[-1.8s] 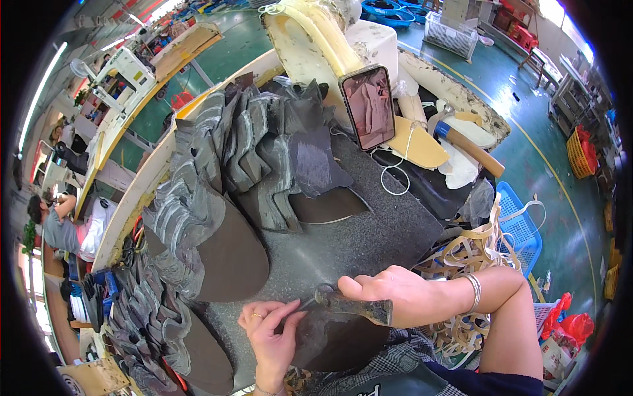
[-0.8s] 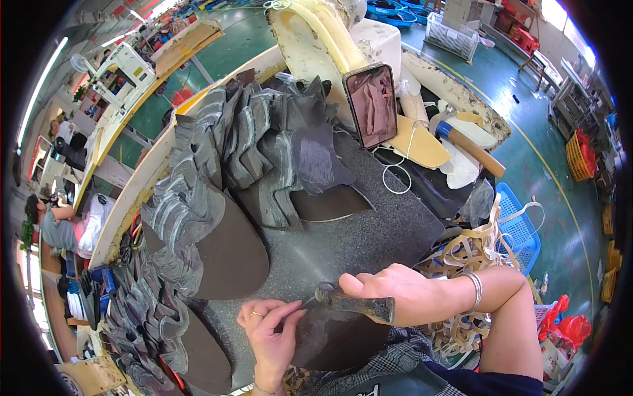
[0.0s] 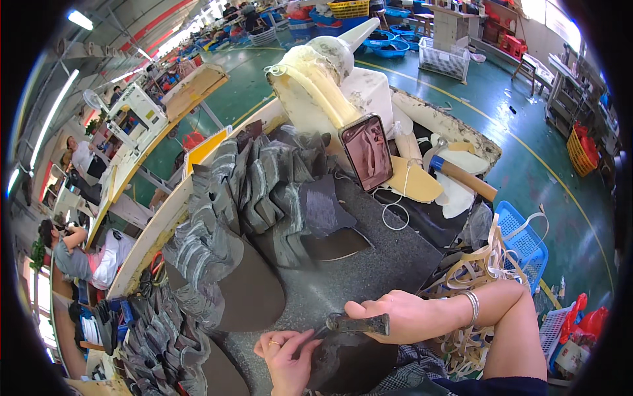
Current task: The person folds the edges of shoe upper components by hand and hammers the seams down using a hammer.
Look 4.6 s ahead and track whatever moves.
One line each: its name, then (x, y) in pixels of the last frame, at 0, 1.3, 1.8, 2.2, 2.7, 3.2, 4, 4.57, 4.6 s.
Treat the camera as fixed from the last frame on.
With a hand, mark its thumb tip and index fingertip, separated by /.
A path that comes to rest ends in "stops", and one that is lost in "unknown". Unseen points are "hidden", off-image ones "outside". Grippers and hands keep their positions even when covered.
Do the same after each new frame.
metal cobbler's hammer: (356, 324) (368, 328) (366, 310) (357, 313) (350, 326) (334, 340) (337, 334) (334, 348) (333, 351)
dark brown shoe upper piece: (348, 360) (357, 362) (363, 357) (364, 357) (361, 360) (357, 367) (365, 362) (364, 367) (364, 368)
left hand: (318, 344)/(311, 335) (319, 346)/(314, 336) (320, 347)/(316, 336) (322, 348)/(318, 337) (320, 354)/(310, 341) (320, 354)/(309, 344) (322, 361)/(315, 354) (323, 367)/(318, 363) (323, 368)/(318, 364)
right hand: (367, 332)/(351, 311) (379, 333)/(356, 313) (359, 328)/(358, 309) (364, 320)/(341, 308) (362, 331)/(331, 316) (348, 336)/(325, 324) (344, 342)/(318, 322) (341, 340)/(321, 333) (339, 340)/(321, 333)

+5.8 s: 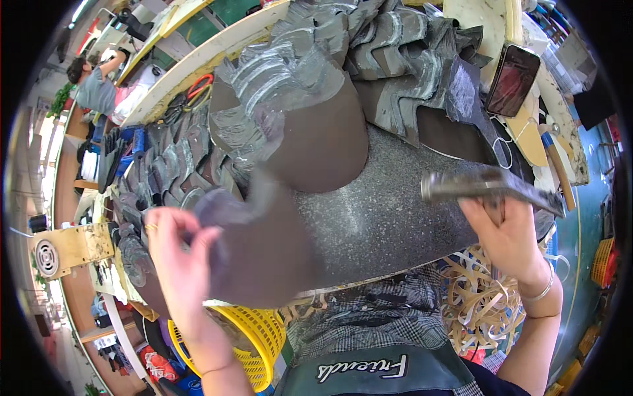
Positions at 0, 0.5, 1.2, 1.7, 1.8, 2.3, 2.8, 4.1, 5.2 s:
metal cobbler's hammer: (492, 188) (373, 84) (381, 103) (375, 100) (370, 103) (469, 129) (516, 224) (455, 263) (455, 265)
dark brown shoe upper piece: (259, 247) (238, 237) stops
dark brown shoe upper piece: (309, 134) (301, 137) (305, 149) (306, 157) (304, 159) (361, 169) (409, 260) (393, 248) (388, 273)
left hand: (222, 237)/(197, 222) (267, 82)/(243, 68) (292, 75)/(279, 60) (299, 81)/(281, 67) (296, 79)/(278, 67) (279, 71)/(255, 62) (388, 264)/(382, 189) (395, 199)/(389, 166) (382, 240)/(391, 230)
right hand: (454, 203)/(451, 185) (341, 104)/(356, 86) (352, 120)/(381, 93) (350, 116)/(376, 95) (345, 124)/(372, 97) (411, 165)/(436, 116) (474, 250)/(489, 218) (441, 278)/(453, 250) (460, 274)/(450, 239)

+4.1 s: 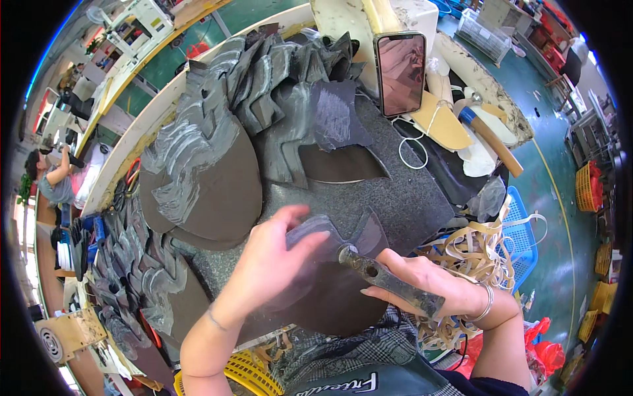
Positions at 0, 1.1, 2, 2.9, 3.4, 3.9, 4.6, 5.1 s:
metal cobbler's hammer: (391, 282) (390, 284) (378, 274) (371, 266) (362, 275) (358, 277) (338, 290) (339, 276)
dark brown shoe upper piece: (331, 279) (310, 295) (312, 291) (314, 291) (313, 297) (311, 302) (304, 315) (302, 309)
left hand: (311, 237)/(299, 207) (312, 278)/(314, 267) (310, 286)/(311, 268) (305, 288)/(306, 275) (301, 294)/(300, 282) (299, 297)/(295, 285) (289, 313)/(291, 298) (290, 304)/(286, 298)
right hand: (380, 299)/(385, 271) (399, 291)/(376, 262) (374, 283)/(377, 259) (382, 276)/(369, 256) (375, 280)/(362, 257) (376, 279)/(356, 260) (349, 284)/(342, 273) (355, 283)/(338, 271)

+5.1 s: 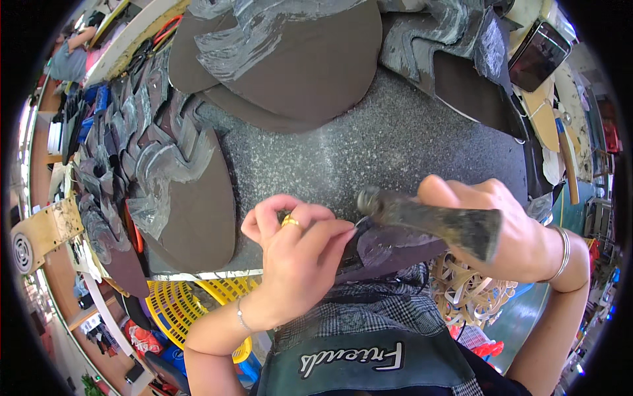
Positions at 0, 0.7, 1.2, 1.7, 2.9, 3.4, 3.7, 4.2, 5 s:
metal cobbler's hammer: (430, 218) (441, 210) (436, 210) (415, 235) (489, 93) (375, 6) (366, 9) (423, 87) (548, 160)
dark brown shoe upper piece: (388, 249) (399, 220) (391, 226) (383, 241) (226, 196) stops
dark brown shoe upper piece: (299, 54) (299, 54) (299, 54) (299, 54) (299, 54) (296, 73) (289, 76) (330, 92) (428, 202)
left hand: (340, 235)/(345, 226) (352, 224)/(357, 203) (352, 229)/(352, 217) (346, 238)/(353, 222) (147, 161)/(113, 104) (269, 24)/(259, 1) outside (309, 3)/(308, 4) (298, 1)/outside
right hand: (442, 232)/(436, 212) (452, 223)/(447, 200) (444, 225)/(439, 198) (436, 229)/(430, 201) (473, 126)/(478, 95) (347, 25)/(384, 11) (352, 40)/(374, 23) (424, 93)/(456, 71) (489, 192)/(530, 196)

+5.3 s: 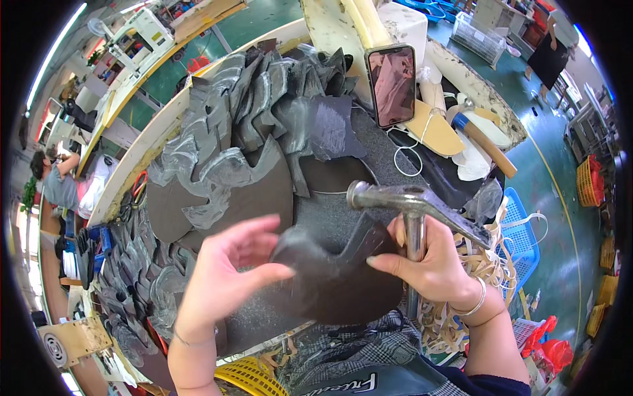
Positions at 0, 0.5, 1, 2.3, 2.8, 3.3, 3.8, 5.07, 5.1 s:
metal cobbler's hammer: (415, 208) (370, 318) (359, 308) (351, 306) (356, 304) (356, 302) (359, 276) (338, 274) (336, 275)
dark brown shoe upper piece: (338, 277) (324, 323) (325, 320) (329, 326) (331, 325) (333, 325) (333, 315) stops
left hand: (272, 252)/(271, 219) (296, 294)/(292, 288) (309, 292)/(306, 274) (301, 288)/(298, 276) (297, 292)/(301, 284) (294, 295)/(300, 285) (296, 294)/(303, 283) (297, 302)/(292, 289) (297, 302)/(292, 289)
right hand: (372, 266)/(410, 250) (380, 314)/(373, 294) (384, 308)/(368, 293) (371, 299)/(363, 288) (375, 295)/(362, 283) (377, 300)/(355, 285) (356, 288)/(354, 266) (349, 279)/(327, 263) (347, 278)/(326, 262)

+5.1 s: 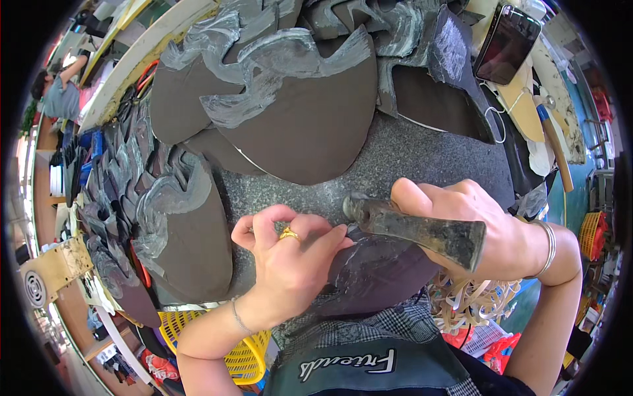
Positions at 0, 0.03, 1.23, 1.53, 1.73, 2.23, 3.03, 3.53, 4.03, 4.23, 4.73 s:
metal cobbler's hammer: (413, 228) (410, 228) (348, 255) (381, 247) (418, 239) (439, 223) (416, 220) (388, 228) (373, 240) (379, 234) (381, 236)
dark brown shoe upper piece: (374, 272) (374, 272) (359, 283) (367, 283) (384, 269) (390, 264) (385, 268) (378, 274) (379, 280) (382, 282) (384, 281)
left hand: (337, 247)/(340, 230) (337, 247)/(341, 230) (305, 262)/(307, 256) (315, 250)/(319, 243) (351, 220)/(359, 208) (347, 231)/(356, 212) (347, 237)/(345, 228) (332, 243)/(331, 238) (335, 244)/(331, 236) (343, 250)/(336, 240) (342, 250)/(339, 245)
right hand: (421, 236)/(406, 210) (419, 235)/(405, 209) (377, 241)/(379, 222) (406, 246)/(408, 225) (437, 236)/(443, 220) (448, 231)/(448, 194) (435, 230)/(436, 214) (412, 230)/(413, 206) (402, 235)/(408, 212) (405, 236)/(411, 213) (405, 239)/(396, 202)

